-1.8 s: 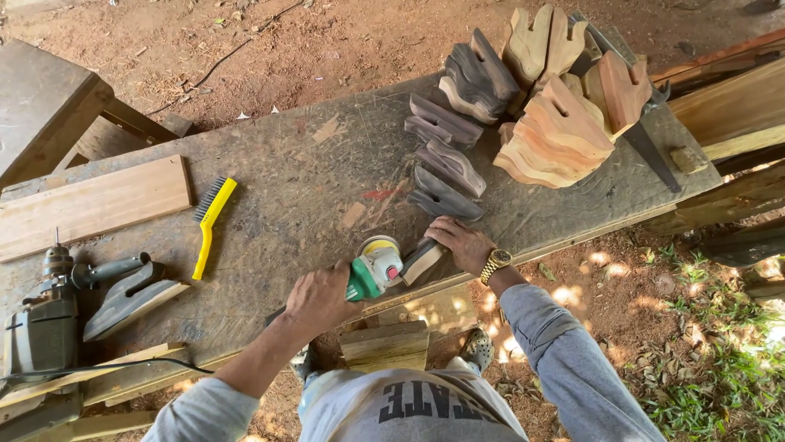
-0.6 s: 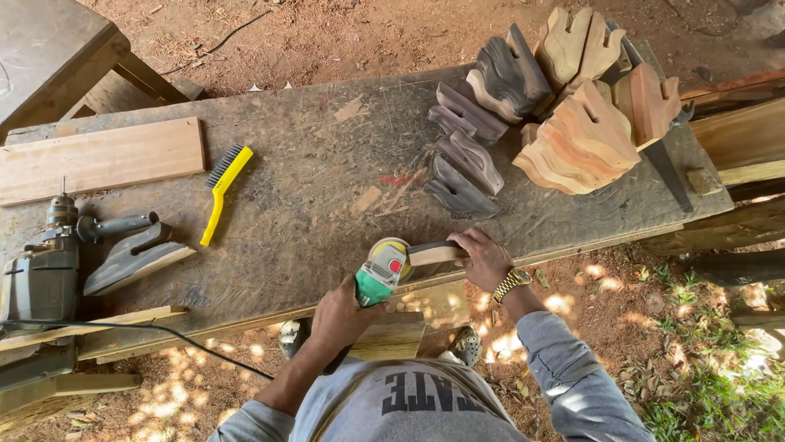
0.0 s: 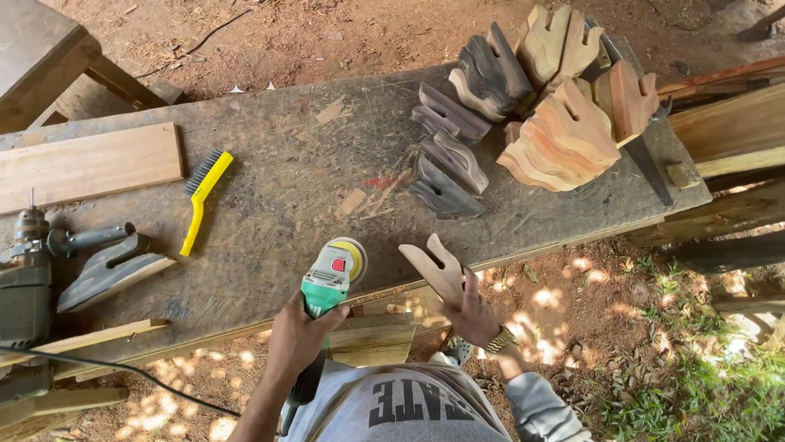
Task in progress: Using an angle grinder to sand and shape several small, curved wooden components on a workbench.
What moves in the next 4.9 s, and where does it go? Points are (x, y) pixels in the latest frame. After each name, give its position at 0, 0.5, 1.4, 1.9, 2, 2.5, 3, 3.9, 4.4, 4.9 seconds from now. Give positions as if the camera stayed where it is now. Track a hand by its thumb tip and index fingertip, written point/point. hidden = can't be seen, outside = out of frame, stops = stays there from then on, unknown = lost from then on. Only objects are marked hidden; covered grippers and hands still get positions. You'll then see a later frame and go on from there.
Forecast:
green angle grinder: (323, 295) (359, 295) (382, 274) (385, 278) (386, 276) (347, 271) (355, 283) (366, 279) (364, 285) (354, 312)
two-tone slotted wooden piece: (439, 270) (436, 275) (435, 277) (436, 277) (435, 275) (439, 273) (413, 243) (408, 243) (408, 244) (420, 253)
left hand: (344, 312)/(328, 303) (372, 319)/(347, 310) (394, 297)/(369, 285) (394, 301)/(371, 285) (395, 300)/(371, 285) (363, 291)/(335, 284) (368, 306)/(343, 295) (376, 304)/(353, 296) (372, 311)/(348, 302) (359, 334)/(332, 326)
right hand: (441, 302)/(469, 265) (453, 283)/(431, 292) (448, 285)/(437, 307) (450, 284)/(440, 305) (449, 285)/(440, 306) (474, 273)/(472, 282) (430, 197)/(427, 193) (413, 197)/(413, 195) (412, 197)/(412, 193) (422, 221)/(431, 206)

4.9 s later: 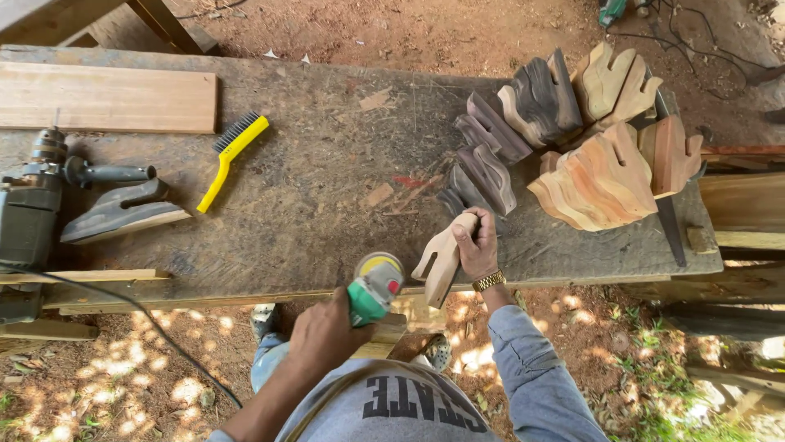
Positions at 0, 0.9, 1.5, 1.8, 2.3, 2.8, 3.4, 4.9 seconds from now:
green angle grinder: (367, 301) (367, 298) (423, 292) (426, 286) (437, 289) (413, 288) (404, 287) (367, 278)
two-tone slotted wooden piece: (444, 258) (462, 288) (466, 297) (464, 298) (473, 300) (449, 302) (445, 307) (470, 302)
left hand: (368, 324)/(342, 310) (378, 323)/(352, 309) (424, 318)/(401, 300) (429, 310)/(404, 291) (435, 315)/(408, 286) (420, 315)/(394, 295) (422, 314)/(396, 294) (383, 302)/(362, 294)
right hand: (454, 227)/(465, 214) (502, 289)/(480, 302) (502, 298)/(485, 315) (500, 300)/(482, 312) (492, 306)/(481, 299) (477, 304)/(464, 315) (473, 309)/(461, 320) (449, 314)/(478, 288)

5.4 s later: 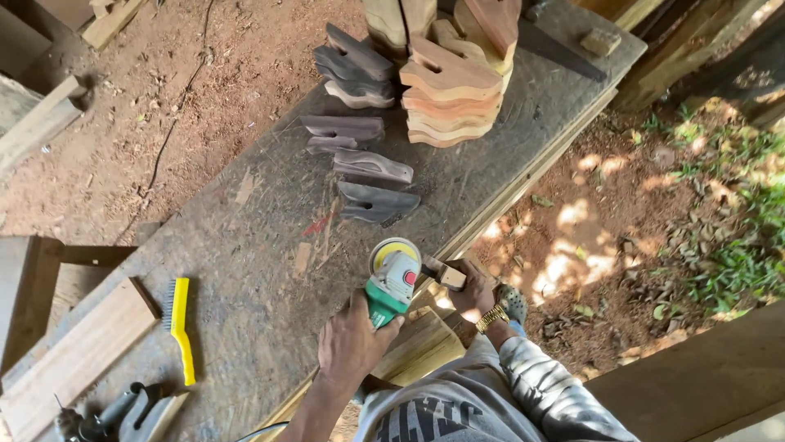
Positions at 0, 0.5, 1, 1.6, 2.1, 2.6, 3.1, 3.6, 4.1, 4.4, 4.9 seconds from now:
green angle grinder: (384, 302) (412, 298) (411, 299) (410, 302) (418, 309) (407, 303) (407, 299) (409, 298) (406, 300) (405, 299) (409, 305)
two-tone slotted wooden piece: (445, 274) (455, 282) (462, 288) stops
left hand: (397, 320)/(367, 307) (416, 319)/(391, 285) (420, 320)/(397, 298) (419, 322)/(391, 298) (422, 325)/(396, 300) (417, 320)/(392, 295) (416, 316)/(390, 292) (425, 316)/(401, 298) (423, 314)/(404, 300) (422, 315)/(407, 307) (424, 322)/(402, 309)
right hand: (445, 287)/(445, 265) (447, 296)/(453, 270) (449, 299)/(457, 274) (453, 300)/(459, 275) (457, 302)/(463, 279) (456, 302)/(459, 277) (459, 303)/(462, 276) (453, 297)/(458, 275) stops

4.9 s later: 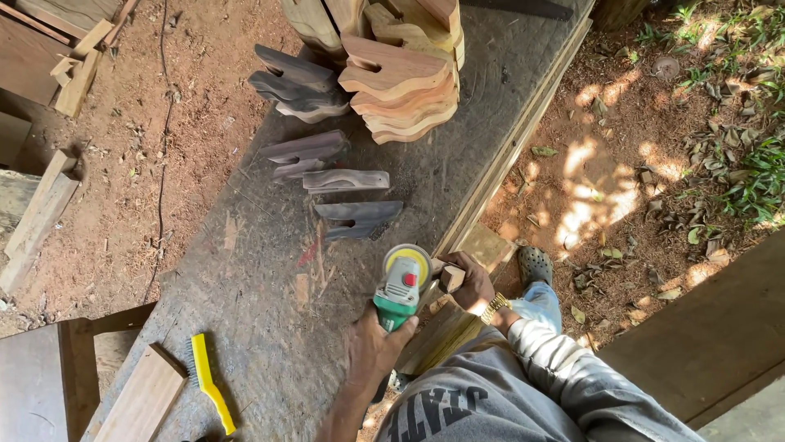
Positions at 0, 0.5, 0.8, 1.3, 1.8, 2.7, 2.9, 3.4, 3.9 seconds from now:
green angle grinder: (395, 306) (393, 302) (384, 299) (407, 301) (382, 298) (344, 336) (328, 342) (333, 348) (347, 338)
two-tone slotted wooden piece: (448, 275) (448, 272) (445, 270) (449, 269) (447, 268) (440, 244) (408, 230) (381, 251) (378, 245)
left hand: (412, 319)/(391, 310) (411, 315)/(389, 303) (401, 309)/(386, 298) (418, 318)/(386, 303) (401, 310)/(384, 299) (363, 344)/(360, 342) (348, 352)/(346, 345) (354, 358)/(338, 339) (370, 352)/(345, 331)
right hand: (442, 283)/(438, 262) (441, 280)/(439, 257) (439, 280)/(439, 260) (438, 288)/(442, 255) (444, 279)/(443, 255) (447, 275)/(439, 231) (414, 275)/(408, 218) (383, 279)/(370, 242) (386, 283)/(366, 237)

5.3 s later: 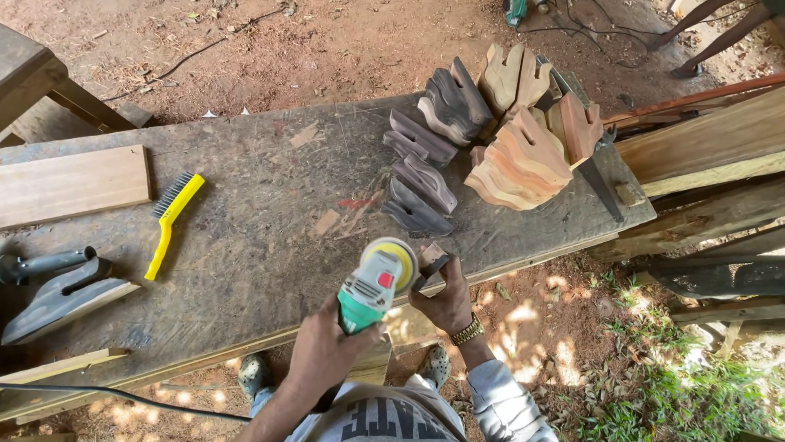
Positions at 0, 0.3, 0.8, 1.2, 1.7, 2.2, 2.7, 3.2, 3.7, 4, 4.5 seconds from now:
green angle grinder: (361, 307) (366, 317) (346, 300) (359, 306) (365, 313) (368, 316) (354, 315) (363, 322) (359, 315) (347, 307) (336, 305)
two-tone slotted wooden piece: (430, 266) (435, 265) (434, 266) (423, 273) (426, 271) (430, 272) (424, 270) (428, 271) (424, 275) (418, 281) (412, 296)
left hand: (375, 334)/(356, 307) (384, 344)/(359, 312) (361, 324)/(339, 287) (376, 332)/(354, 305) (379, 342)/(359, 302) (383, 342)/(361, 312) (372, 341)/(352, 309) (379, 350)/(359, 310) (378, 343)/(357, 311) (364, 334)/(344, 304) (353, 327)/(330, 295)
right hand: (408, 294)/(426, 256) (408, 291)/(435, 245) (411, 286)/(438, 246) (401, 308)/(416, 263) (396, 312)/(410, 266) (393, 315)/(410, 265) (402, 305)/(416, 268) (394, 310)/(417, 264) (398, 313)/(414, 270) (402, 316)/(414, 273) (408, 333)/(409, 282)

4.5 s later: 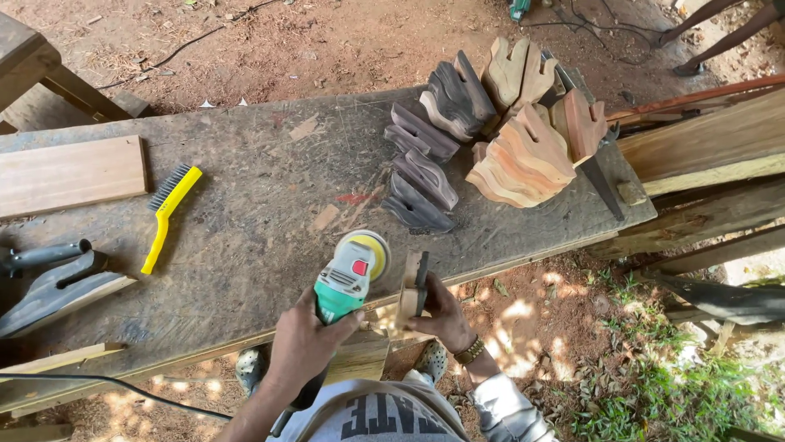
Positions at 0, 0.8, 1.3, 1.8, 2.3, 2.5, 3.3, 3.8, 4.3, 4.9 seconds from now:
green angle grinder: (337, 300) (388, 279) (393, 278) (387, 266) (378, 263) (388, 278) (365, 267) (344, 296) (331, 301) (325, 300)
two-tone slotted wooden piece: (413, 290) (426, 298) (426, 301) (424, 301) (424, 297) (424, 301) (435, 301) (439, 305) (453, 309) (445, 305)
left hand: (354, 322)/(331, 289) (385, 301)/(369, 284) (395, 300)/(372, 284) (400, 288)/(376, 276) (396, 284)/(368, 272) (399, 302)/(372, 283) (380, 286)/(364, 281) (359, 315)/(343, 311) (347, 322)/(333, 323) (340, 322)/(326, 319)
right hand: (409, 327)/(410, 276) (432, 300)/(436, 290) (436, 304)/(441, 293) (441, 305)/(441, 294) (443, 307)/(442, 297) (442, 306)/(441, 296) (471, 286)/(432, 284) (461, 302)/(439, 295) (479, 306)/(441, 295) (436, 327)/(473, 284)

